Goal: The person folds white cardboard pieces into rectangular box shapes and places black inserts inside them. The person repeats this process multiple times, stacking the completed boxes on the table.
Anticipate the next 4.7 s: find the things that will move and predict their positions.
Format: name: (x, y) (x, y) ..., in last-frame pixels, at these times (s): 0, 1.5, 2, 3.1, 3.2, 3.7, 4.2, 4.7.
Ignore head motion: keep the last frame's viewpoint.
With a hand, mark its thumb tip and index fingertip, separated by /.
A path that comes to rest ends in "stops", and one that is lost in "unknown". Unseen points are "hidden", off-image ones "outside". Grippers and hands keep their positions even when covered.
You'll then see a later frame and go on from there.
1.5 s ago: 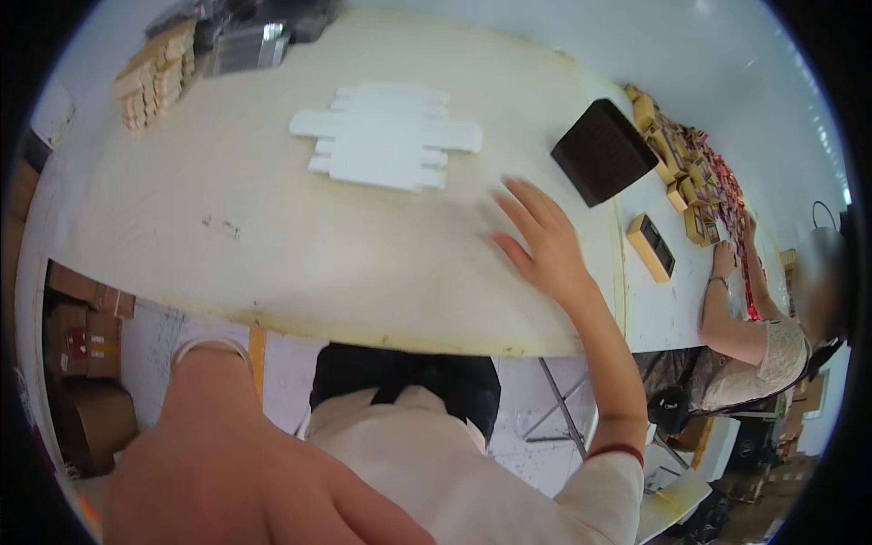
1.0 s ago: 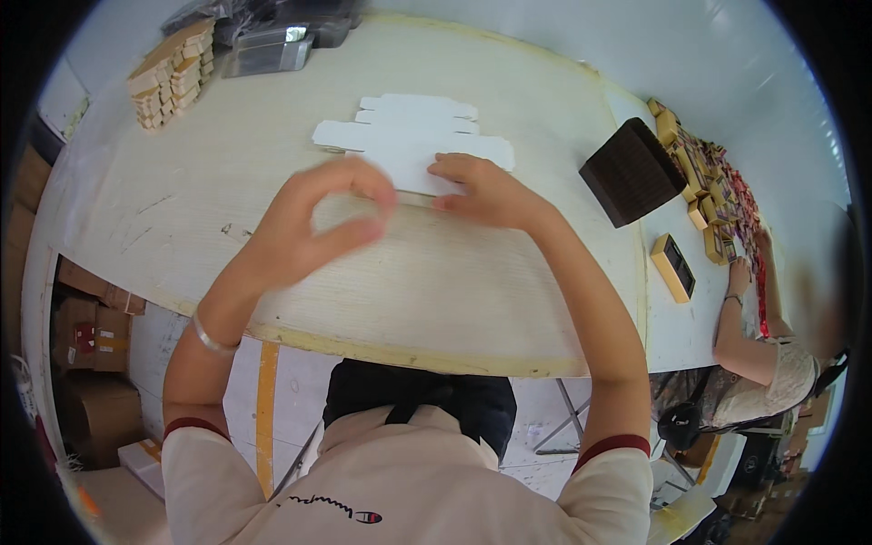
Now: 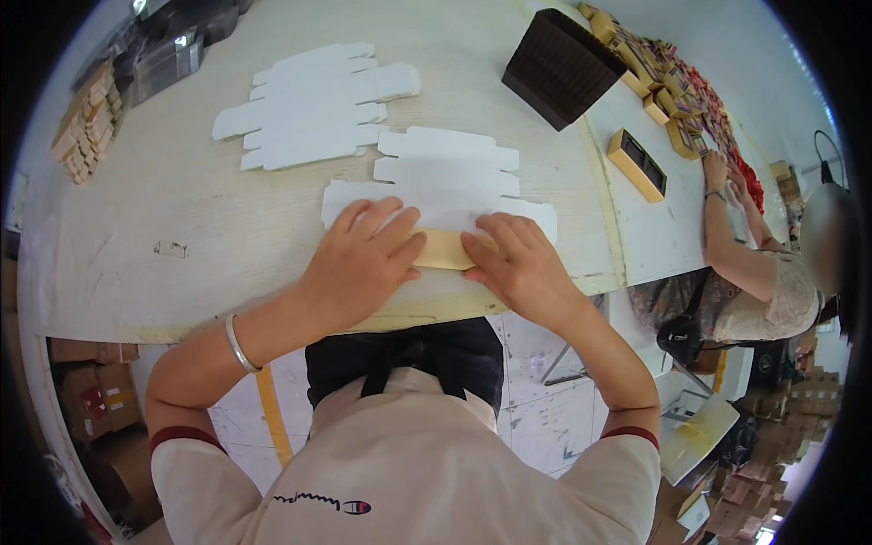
white and gold cardboard box blank: (441, 200) (427, 250) (440, 262) (456, 231) (460, 233) (458, 206) (440, 245) (440, 217)
left hand: (408, 261)/(421, 241) (420, 223)/(424, 230) (420, 259)/(425, 256) (424, 294)/(438, 268) (433, 301)/(440, 276) (446, 266)/(436, 253) (445, 315)/(426, 307) (442, 289)/(441, 254)
right hand: (474, 270)/(470, 240) (461, 273)/(465, 250) (452, 317)/(444, 299) (471, 284)/(488, 278) (473, 283)/(488, 279) (459, 268)/(473, 249) (472, 337)/(452, 304) (454, 296)/(458, 267)

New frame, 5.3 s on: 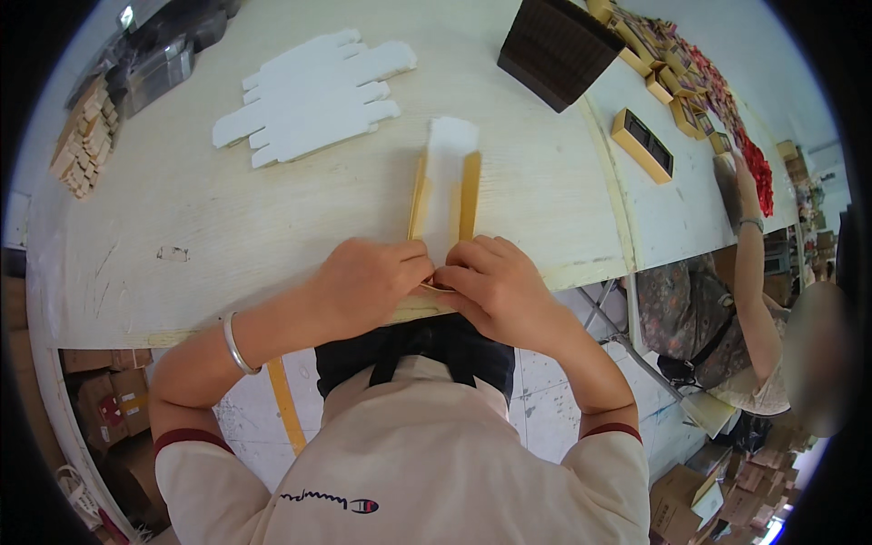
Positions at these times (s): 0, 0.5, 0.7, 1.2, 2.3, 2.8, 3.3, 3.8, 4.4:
white and gold cardboard box blank: (441, 211) (431, 209) (430, 232) (425, 239) (424, 231) (425, 219) (418, 220) (435, 215) (447, 187)
left hand: (421, 290)/(413, 278) (401, 265)/(415, 239) (383, 270)/(404, 238) (409, 311)/(415, 280) (422, 290)/(420, 257) (424, 298)/(417, 276) (387, 185)/(392, 173) (384, 216)/(401, 180) (402, 244)/(413, 155)
right hand: (450, 297)/(441, 272) (451, 279)/(460, 261) (497, 264)/(471, 235) (452, 291)/(456, 276) (446, 297)/(443, 279) (461, 289)/(444, 282) (443, 293)/(457, 272) (461, 262)/(466, 248) (593, 50)/(603, 52)

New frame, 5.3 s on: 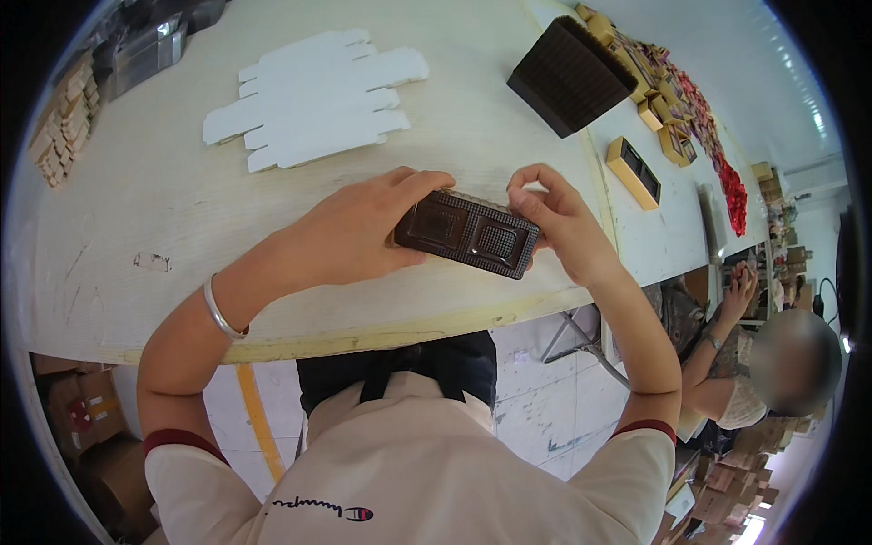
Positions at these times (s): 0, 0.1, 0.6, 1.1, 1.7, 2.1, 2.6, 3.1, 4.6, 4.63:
white and gold cardboard box blank: (461, 238) (459, 239) (458, 260) (443, 254) (444, 250) (542, 209) (620, 189) stops
black plastic insert tray: (466, 233) (463, 231) (468, 241) (452, 234) (447, 230) (548, 194) (628, 183) stops
white and gold cardboard box blank: (316, 99) (316, 99) (316, 99) (316, 99) (316, 99) (316, 99) (307, 93) (439, 218) (433, 276) (432, 275)
left hand: (413, 258)/(447, 184) (407, 257)/(445, 183) (415, 265)/(456, 190) (435, 270)/(465, 195) (420, 272)/(465, 199) (380, 217)/(392, 129) (287, 143)/(283, 138) (403, 276)/(397, 270) (405, 271)/(394, 263) (404, 259)/(399, 253)
right hand: (513, 194)/(511, 198) (510, 224)/(515, 193) (510, 304)/(501, 244) (501, 264)/(483, 236) (471, 295)/(469, 245) (573, 245)/(570, 209) (568, 216)/(572, 181) (523, 287)/(543, 258) (485, 339)/(488, 287) (478, 349)/(476, 303)

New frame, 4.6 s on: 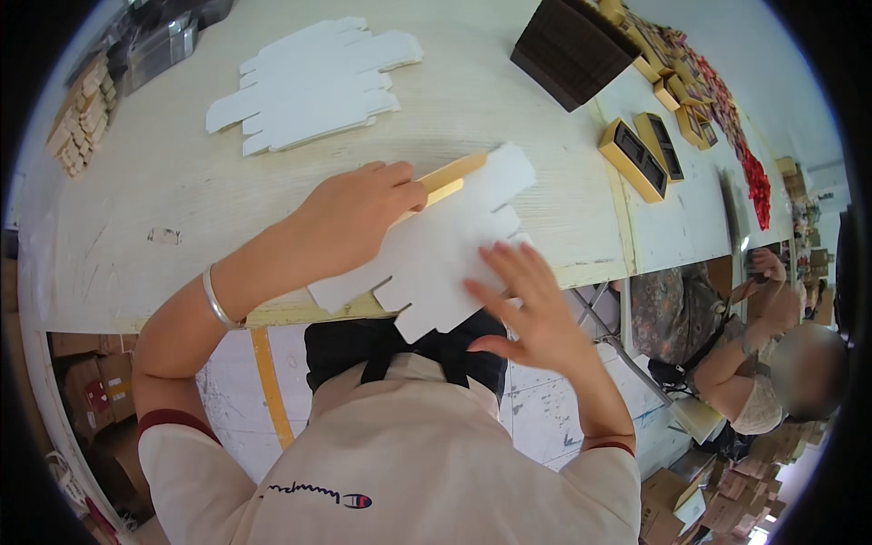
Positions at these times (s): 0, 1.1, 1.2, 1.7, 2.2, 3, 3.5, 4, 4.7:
white and gold cardboard box blank: (433, 245) (437, 243) (442, 241) (450, 238) (438, 220) (418, 216) (397, 204) (408, 204) (440, 217)
left hand: (405, 228)/(400, 223) (414, 265)/(402, 255) (413, 262)/(398, 254) (392, 319)/(425, 272) (442, 284)/(434, 270) (450, 297)/(434, 265) (403, 267)/(397, 232) (406, 284)/(407, 273) (370, 252)/(375, 238)
right hand: (481, 324)/(477, 275) (466, 258)/(480, 242) (491, 244)/(501, 211) (451, 309)/(467, 281) (447, 288)/(453, 267) (438, 286)/(438, 258) (423, 269)/(434, 246) (438, 291)/(421, 273) (471, 266)/(474, 215)

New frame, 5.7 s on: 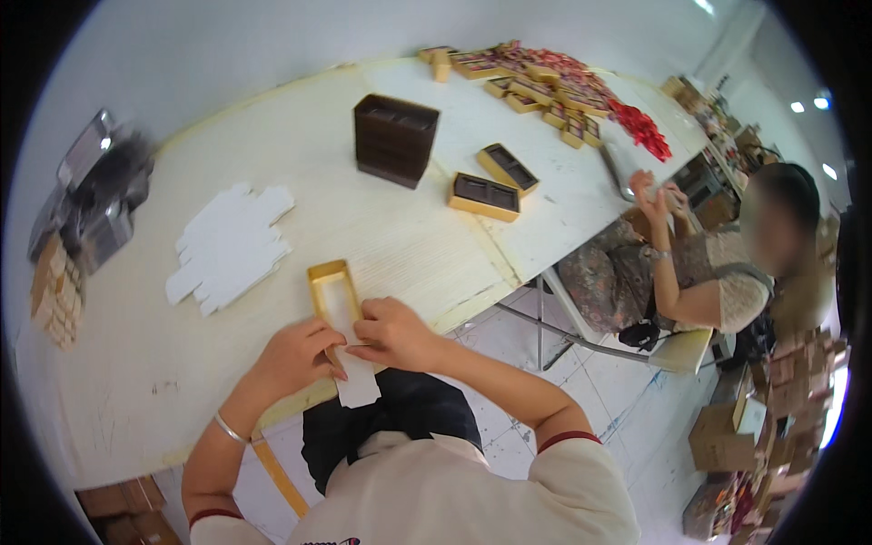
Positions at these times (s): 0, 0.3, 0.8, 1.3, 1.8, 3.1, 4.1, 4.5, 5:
white and gold cardboard box blank: (341, 320) (335, 315) (333, 303) (328, 299) (335, 295) (355, 302) (354, 325) (354, 322) (337, 317)
black plastic insert tray: hidden hidden hidden hidden hidden (396, 235) (356, 313) (357, 313) (339, 310)
left hand: (345, 370)/(340, 345) (345, 352)/(338, 340) (350, 347)/(348, 320) (346, 345)/(336, 313) (344, 348)/(340, 338) (334, 332)/(334, 272) (371, 348)/(359, 276) (372, 348)/(370, 290) (353, 353)/(361, 296)
right hand: (360, 354)/(366, 339) (351, 353)/(351, 338) (377, 364)/(355, 334) (358, 334)/(348, 304) (364, 341)/(360, 335) (439, 213)/(432, 216) (394, 340)/(375, 315) (395, 330)/(373, 312) (388, 341)/(360, 328)

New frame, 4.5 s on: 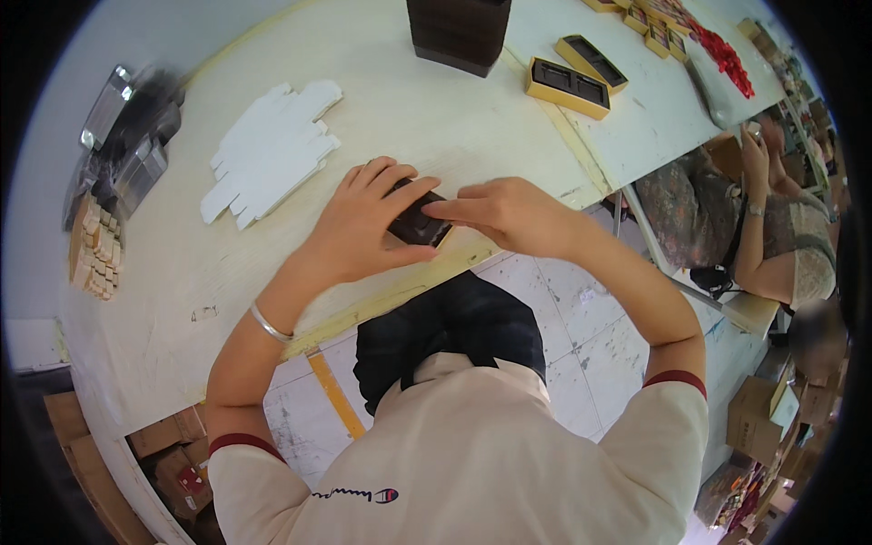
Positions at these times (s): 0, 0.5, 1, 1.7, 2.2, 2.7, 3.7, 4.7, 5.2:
white and gold cardboard box blank: (413, 223) (392, 219) (382, 212) (438, 186) (549, 115) stops
black plastic insert tray: (416, 213) (394, 209) (381, 204) (441, 178) (553, 106) stops
white and gold cardboard box blank: (271, 151) (271, 151) (271, 151) (271, 151) (271, 151) (354, 260) (345, 199) (363, 275) (354, 251)
left hand: (434, 255)/(432, 187) (411, 261)/(422, 194) (409, 254)/(416, 186) (364, 227)/(345, 160) (286, 206)/(284, 200) (384, 307)/(369, 295) (349, 247)/(332, 245) (318, 261)/(335, 256) (351, 289)/(341, 270)
right hand: (462, 233)/(436, 211) (454, 247)/(420, 231) (439, 239)/(417, 221) (478, 229)/(477, 195) (481, 179)/(472, 146) (418, 288)/(410, 271) (366, 237)/(375, 220) (436, 281)/(411, 267) (374, 276)/(364, 253)

